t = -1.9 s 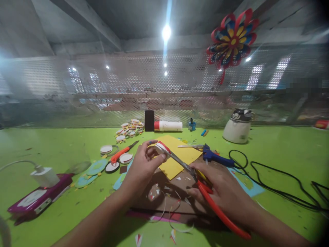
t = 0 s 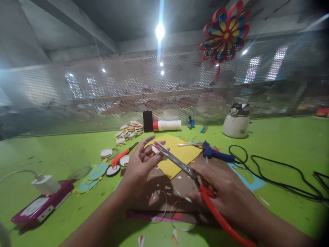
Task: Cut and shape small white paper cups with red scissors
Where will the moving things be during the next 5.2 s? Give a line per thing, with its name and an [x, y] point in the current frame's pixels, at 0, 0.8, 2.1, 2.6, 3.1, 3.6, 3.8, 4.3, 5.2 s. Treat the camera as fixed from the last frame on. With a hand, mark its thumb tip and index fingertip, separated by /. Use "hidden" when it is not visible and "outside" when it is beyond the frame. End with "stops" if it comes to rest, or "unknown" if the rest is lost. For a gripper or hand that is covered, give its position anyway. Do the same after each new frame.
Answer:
left hand: [164, 153]/[155, 138] [165, 152]/[160, 141] [164, 151]/[161, 141] [158, 147]/[160, 140] [158, 148]/[160, 141] [160, 148]/[160, 141] [160, 148]/[160, 142] [160, 149]/[160, 143] [163, 150]/[159, 138]

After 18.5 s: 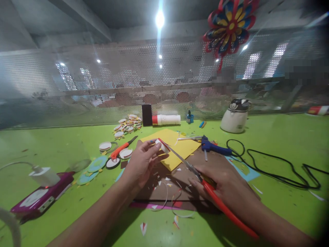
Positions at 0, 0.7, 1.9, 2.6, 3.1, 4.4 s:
right hand: [194, 178]/[189, 173] [195, 176]/[188, 172] [198, 179]/[188, 173] [199, 178]/[189, 172] [200, 178]/[189, 173] [203, 181]/[190, 173]

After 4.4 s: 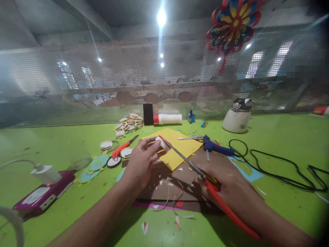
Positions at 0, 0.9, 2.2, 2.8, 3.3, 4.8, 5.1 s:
left hand: [164, 140]/[161, 139] [164, 141]/[161, 140] [167, 142]/[162, 139] [168, 143]/[162, 139] [165, 141]/[163, 139] [169, 144]/[165, 139] [169, 145]/[163, 140]

